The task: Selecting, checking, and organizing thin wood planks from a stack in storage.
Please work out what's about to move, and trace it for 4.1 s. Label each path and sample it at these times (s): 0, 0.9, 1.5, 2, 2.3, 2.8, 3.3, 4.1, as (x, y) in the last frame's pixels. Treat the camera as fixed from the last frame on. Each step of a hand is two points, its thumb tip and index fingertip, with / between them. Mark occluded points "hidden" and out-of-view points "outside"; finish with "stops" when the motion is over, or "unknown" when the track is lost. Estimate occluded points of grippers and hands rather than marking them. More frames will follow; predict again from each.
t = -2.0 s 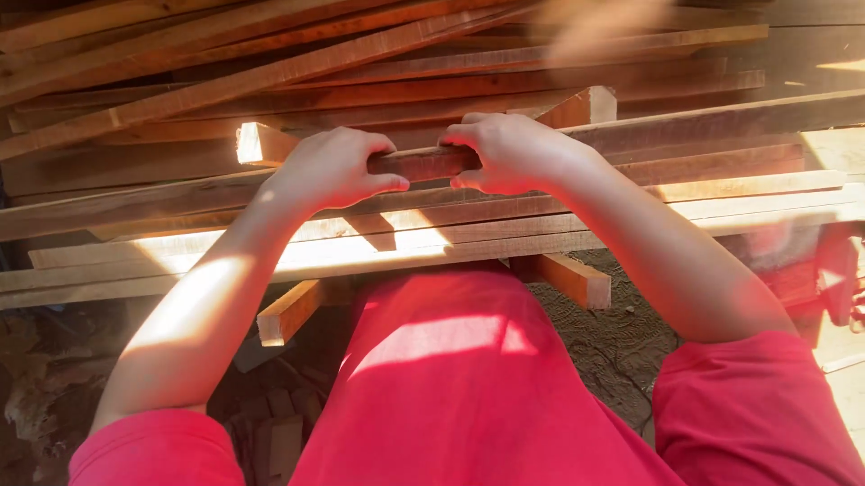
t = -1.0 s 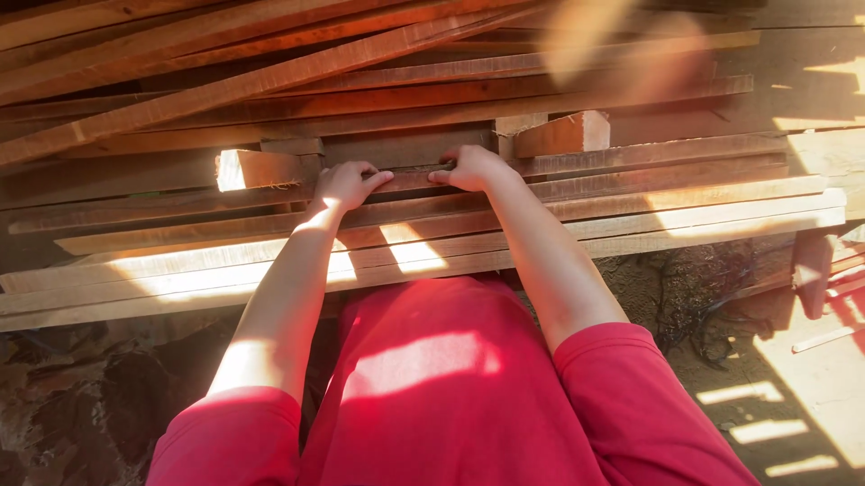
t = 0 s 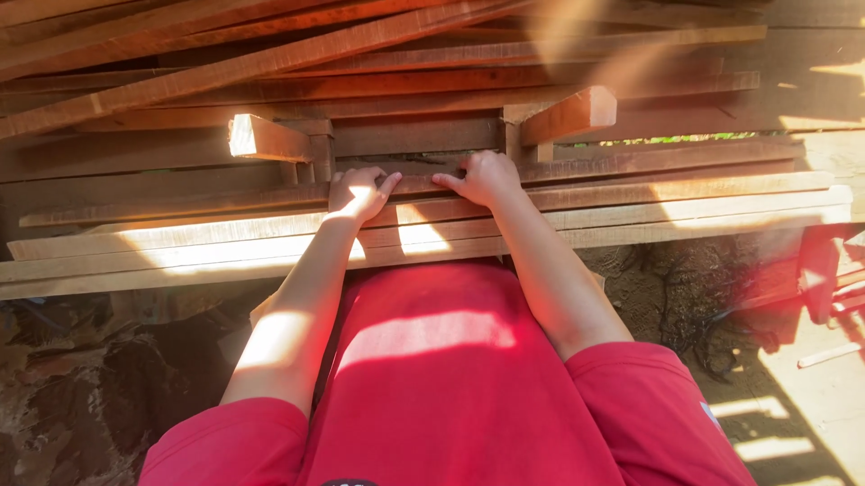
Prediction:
left hand: (398, 177)/(386, 185) (412, 219)/(397, 200) (419, 224)/(399, 203) (437, 216)/(420, 191) (443, 228)/(426, 197) (436, 232)/(425, 197) (437, 226)/(422, 193) (437, 227)/(428, 196)
right hand: (435, 180)/(461, 175) (429, 177)/(446, 170) (427, 188)/(446, 174) (430, 185)/(446, 168) (432, 190)/(447, 172) (428, 192)/(435, 169) (423, 187)/(431, 170) (424, 187)/(440, 169)

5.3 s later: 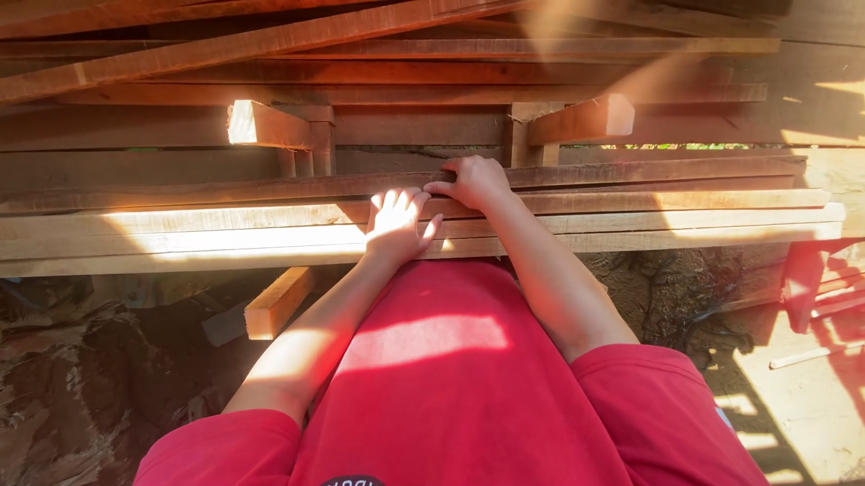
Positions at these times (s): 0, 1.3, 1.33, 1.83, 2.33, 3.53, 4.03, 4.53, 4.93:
dark brown wood plank: (406, 182) (403, 183) (404, 181) (410, 183) (416, 179) (418, 154) stops
long pale wood plank: hidden hidden hidden hidden hidden hidden outside outside (448, 20)
left hand: (441, 215)/(428, 190) (439, 207)/(422, 174) (440, 208)/(422, 174) (436, 199)/(407, 172) (421, 182)/(406, 170) (403, 5)/outside outside outside (392, 50)/(350, 21)
right hand: (427, 187)/(446, 171) (428, 186)/(441, 171) (427, 186)/(440, 172) (431, 181)/(446, 172) (426, 175)/(442, 170) outside unknown

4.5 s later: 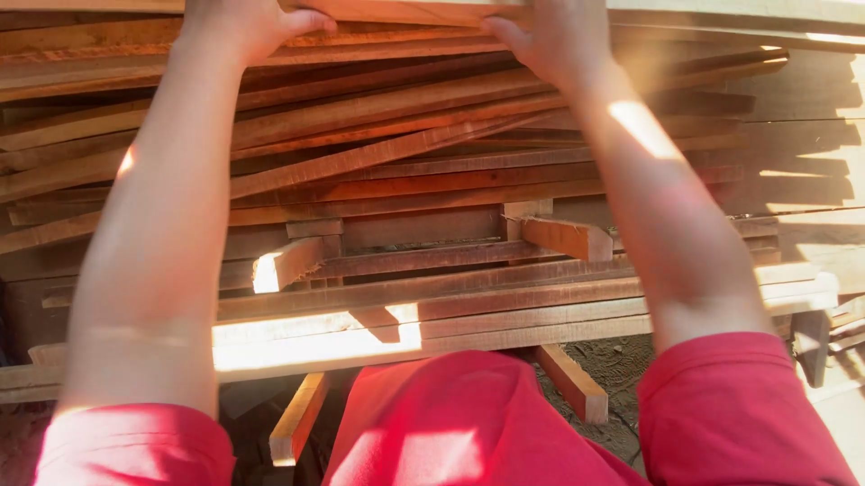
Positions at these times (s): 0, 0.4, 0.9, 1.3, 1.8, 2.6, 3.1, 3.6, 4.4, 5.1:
long pale wood plank: (412, 11) (431, 214) (441, 294) (426, 282) (418, 277) (419, 303) (416, 296) stops
left hand: (336, 20)/(309, 21) (380, 245)/(340, 219) (403, 313)/(402, 288) (397, 294)/(385, 264) (394, 280)/(388, 264) (396, 306)/(387, 298) (394, 295)/(387, 291) (392, 292)/(387, 294) (392, 289)/(387, 287) (397, 294)/(389, 285)
right hand: (484, 21)/outside (496, 227)/(511, 202) (486, 300)/(492, 283) (452, 285)/(463, 259) (437, 285)/(442, 267) (438, 309)/(449, 295) (439, 294)/(452, 282) stops

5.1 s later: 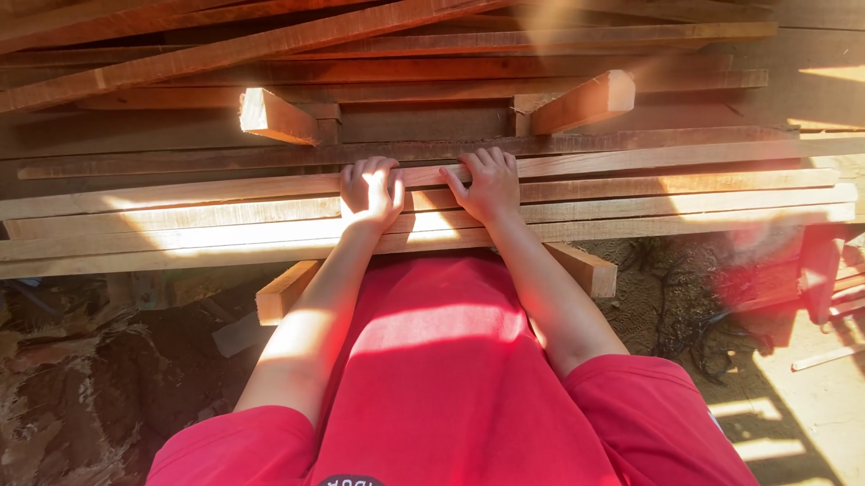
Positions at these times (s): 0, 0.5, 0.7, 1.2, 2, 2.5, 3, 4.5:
left hand: (402, 176)/(395, 166) (394, 164)/(386, 176) (398, 171)/(395, 172) (402, 170)/(396, 182) (408, 162)/(393, 183) (415, 178)/(402, 177) (418, 181)/(401, 165) (416, 187)/(406, 169)
right hand: (442, 170)/(460, 160) (439, 172)/(464, 170) (437, 175)/(457, 164) (439, 178)/(455, 169) (435, 181)/(452, 169) (436, 178)/(444, 166) stops

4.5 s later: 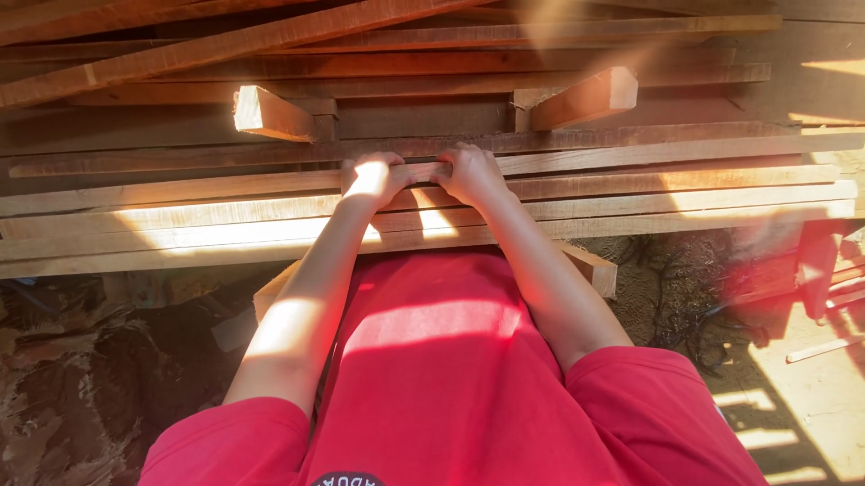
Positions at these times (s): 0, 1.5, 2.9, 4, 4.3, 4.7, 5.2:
long pale wood plank: (422, 171) (420, 171) (422, 170) (419, 166) (421, 165) (424, 205) (422, 237)
left hand: (414, 184)/(404, 166) (415, 175)/(401, 170) (415, 176)/(405, 177) (409, 176)/(401, 166) (406, 175)/(399, 164) (404, 220)/(401, 207) (415, 246)/(402, 237)
right hand: (435, 178)/(441, 160) (427, 173)/(440, 161) (428, 177)/(440, 164) (425, 175)/(437, 159) (424, 177)/(444, 157) (441, 220)/(448, 199) (430, 253)/(449, 227)

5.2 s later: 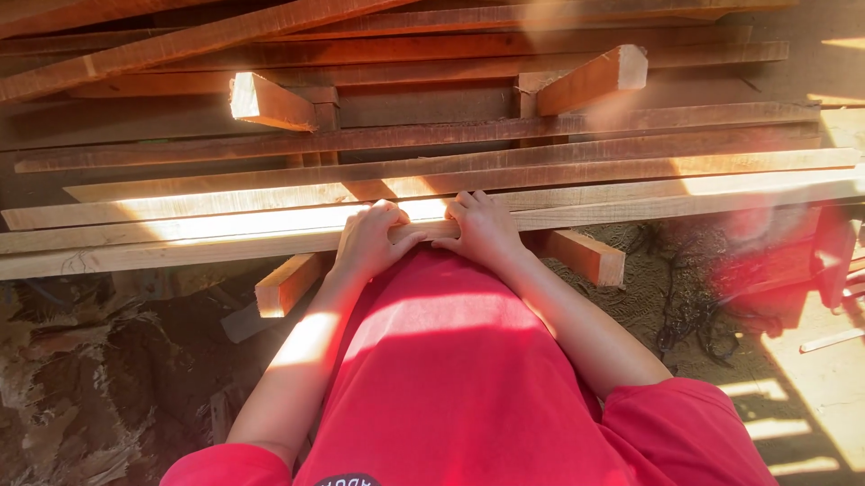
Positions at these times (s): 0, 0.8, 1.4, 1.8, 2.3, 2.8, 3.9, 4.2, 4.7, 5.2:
tan wood plank: (426, 190) (425, 183) (423, 184) (424, 164) (424, 146) (424, 146) (434, 179) (425, 177) (423, 175) (426, 187)
reddish plank with pointed end: (430, 166) (430, 166) (427, 164) (426, 157) (429, 139) (424, 138) stops
left hand: (419, 237)/(405, 227) (430, 201)/(406, 177) (424, 199)/(404, 175) (415, 168)/(405, 155) (403, 170)/(407, 135) (403, 165)/(403, 144) (422, 207)/(418, 203) stops
right hand: (434, 244)/(453, 217) (440, 195)/(457, 173) (434, 196)/(453, 168) (429, 174)/(446, 155) (421, 154)/(443, 129) (440, 165)/(440, 134) (437, 192)/(443, 167) (432, 189)/(440, 170) (433, 185)/(437, 168) (439, 186)/(444, 181)

